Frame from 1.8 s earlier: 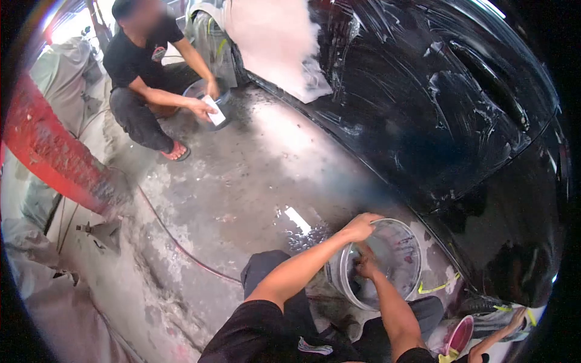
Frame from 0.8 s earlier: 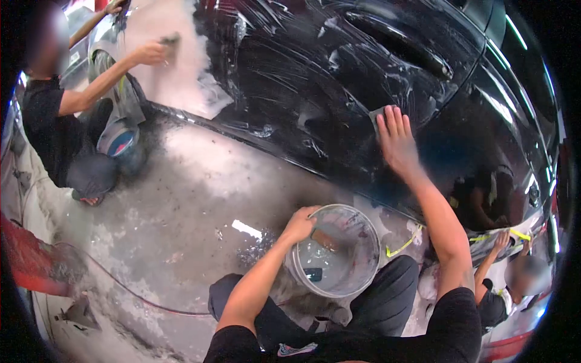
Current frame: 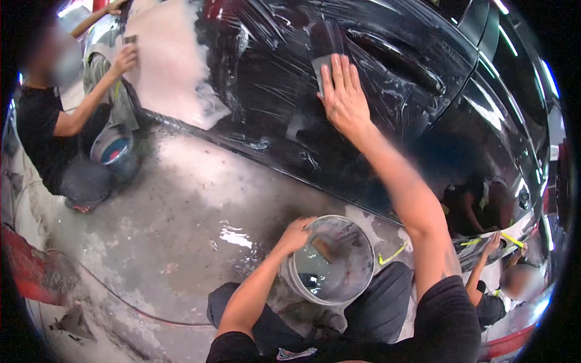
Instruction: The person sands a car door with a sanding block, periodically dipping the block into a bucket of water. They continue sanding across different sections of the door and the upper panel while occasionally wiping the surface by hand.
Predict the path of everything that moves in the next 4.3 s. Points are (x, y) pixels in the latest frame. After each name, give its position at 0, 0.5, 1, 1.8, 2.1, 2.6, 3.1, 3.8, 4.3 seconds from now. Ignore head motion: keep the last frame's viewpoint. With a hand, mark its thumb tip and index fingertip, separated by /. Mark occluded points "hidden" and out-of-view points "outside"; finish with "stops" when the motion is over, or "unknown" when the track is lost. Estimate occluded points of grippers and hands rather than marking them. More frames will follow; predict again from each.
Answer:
grey sandpaper-wrapped sanding block: (327, 73) (311, 30) (299, 19) (319, 60) (380, 101) (386, 102) (384, 92) (396, 117) (402, 131)
right hand: (319, 92)/(326, 65) (301, 50)/(311, 26) (291, 36)/(296, 9) (314, 83)/(318, 56) (368, 119)/(377, 93) (370, 121)/(386, 94) (373, 111)/(386, 87) (378, 133)/(398, 112) (383, 145)/(408, 127)

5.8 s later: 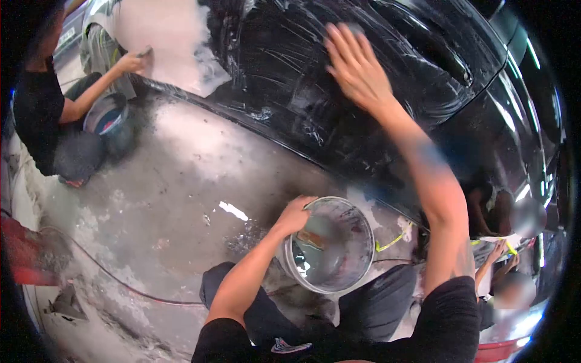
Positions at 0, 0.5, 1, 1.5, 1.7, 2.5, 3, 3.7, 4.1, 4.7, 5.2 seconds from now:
grey sandpaper-wrapped sanding block: (349, 34) (275, 20) (256, 10) (260, 29) (384, 115) (311, 94) (299, 127) (357, 153) (365, 150) (357, 171) (371, 159)
grey plastic water bucket: (328, 245) (325, 245) (325, 246) (327, 244) (325, 245) (327, 243) (328, 243) (333, 242) (329, 249) (295, 248) (287, 251)
left hand: (311, 212)/(317, 200) (309, 212)/(315, 200) (310, 211)/(315, 200) (311, 209)/(316, 198) (310, 210)/(316, 199) (310, 210)/(315, 198) (311, 210)/(317, 198) (311, 210)/(318, 198) (293, 234)/(301, 213) (260, 245)/(255, 220) (256, 231)/(252, 221)
right hand: (332, 68)/(330, 40) (276, 50)/(268, 26) (265, 39)/(259, 16) (272, 58)/(260, 39) (371, 140)/(368, 114) (308, 122)/(299, 99) (298, 154)/(294, 132) (345, 169)/(351, 150) (351, 168)/(359, 148) (338, 183)/(352, 168) (362, 169)/(371, 155)

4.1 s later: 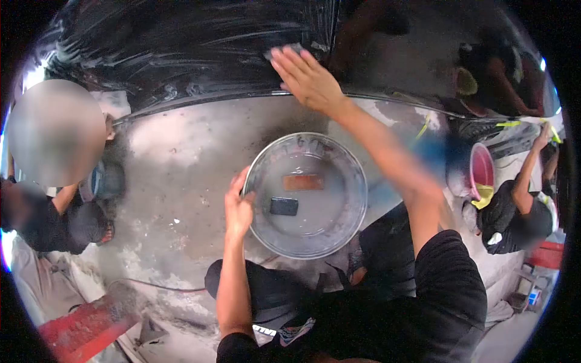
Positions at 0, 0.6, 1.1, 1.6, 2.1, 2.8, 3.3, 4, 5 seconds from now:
grey sandpaper-wrapped sanding block: (286, 54) (305, 81) (300, 61) (297, 55) (301, 75) (299, 80) (294, 45) (286, 75) (213, 69)
grey plastic water bucket: (304, 195) (272, 205) stops
left hand: (252, 197)/(251, 168) (224, 223)/(211, 200) (220, 207)/(214, 198) (223, 206)/(222, 197) (221, 208)/(217, 195) stops
right hand: (285, 85)/(274, 58) (289, 107)/(293, 81) (296, 80)/(295, 57) (290, 72)/(297, 48) (292, 87)/(301, 64) (293, 96)/(295, 73) (283, 60)/(292, 34) (280, 89)/(272, 67) (230, 90)/(212, 76)

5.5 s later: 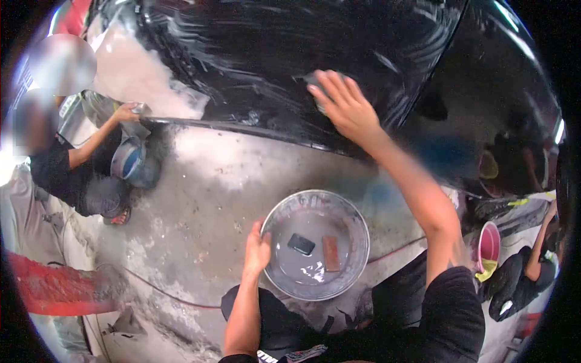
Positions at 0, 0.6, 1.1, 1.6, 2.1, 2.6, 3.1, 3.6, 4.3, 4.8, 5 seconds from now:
grey sandpaper-wrapped sanding block: (320, 85) (367, 46) (299, 24) (254, 23) (246, 47) (250, 46) (257, 30) (314, 16) (303, 237) (315, 232) (320, 230)
left hand: (268, 235)/(267, 220) (276, 221)/(267, 215) (282, 211)/(280, 205) (280, 210)/(279, 200) (281, 209)/(279, 201) (280, 209)/(280, 202) (280, 210)/(281, 201) (281, 211)/(282, 201) (282, 213)/(282, 200) (281, 216)/(273, 210) (283, 217)/(273, 209)
right hand: (330, 106)/(316, 85) (367, 66)/(356, 36) (291, 48)/(283, 12) (254, 39)/(240, 10) (253, 61)/(228, 47) (259, 53)/(229, 43) (255, 47)/(234, 19) (301, 40)/outside (305, 232)/(298, 226) (309, 249)/(307, 245) (323, 241)/(322, 240)

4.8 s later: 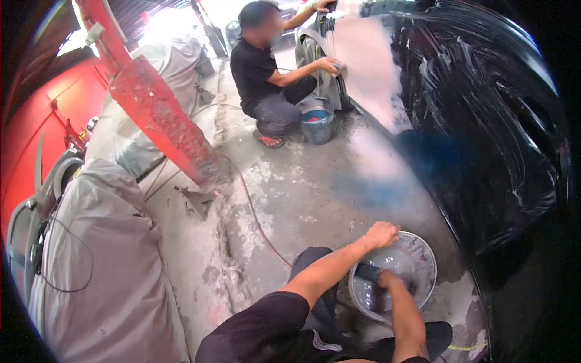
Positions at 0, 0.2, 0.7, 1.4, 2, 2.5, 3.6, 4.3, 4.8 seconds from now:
grey sandpaper-wrapped sanding block: (406, 266) (409, 268) (417, 271) (433, 275) (415, 267) (413, 271) (385, 268) (424, 110) (449, 72)
left hand: (397, 239)/(395, 232) (397, 241)/(396, 231) (376, 246)/(377, 235) (411, 274)/(405, 256) (408, 270)/(409, 265) (405, 275)/(406, 267) (395, 261)/(385, 257) (442, 107)/(429, 117) (460, 66)/(459, 78)
right hand: (380, 280)/(381, 278) (398, 281)/(397, 280) (422, 274)/(421, 267) (434, 269)/(433, 262) (424, 270)/(424, 266) (416, 279)/(421, 268) (407, 273)/(413, 262) (460, 301)/(466, 268) (547, 175)/(537, 169)

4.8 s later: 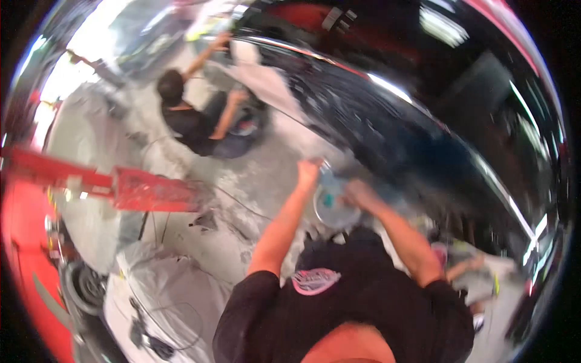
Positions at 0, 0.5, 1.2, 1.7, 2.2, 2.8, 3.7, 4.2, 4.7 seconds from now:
grey sandpaper-wrapped sanding block: (319, 165) (379, 112) (385, 94) (389, 93) (404, 100) (425, 116) (421, 113) (430, 121) (436, 125)
left hand: (322, 163)/(323, 162) (380, 115)/(384, 108) (394, 103)/(397, 101) (394, 101)/(400, 100) (408, 110)/(415, 108) (427, 126)/(430, 125) (425, 122)/(429, 121) (431, 128)/(436, 128) (436, 132)/(441, 132)
right hand: (346, 198)/(346, 194) (380, 183)/(378, 176) (353, 171)/(355, 167) (358, 180)/(360, 175) (364, 194)/(365, 191) (364, 188)/(365, 187) (371, 182)/(372, 179) (369, 189)/(370, 186) (364, 185)/(365, 181)

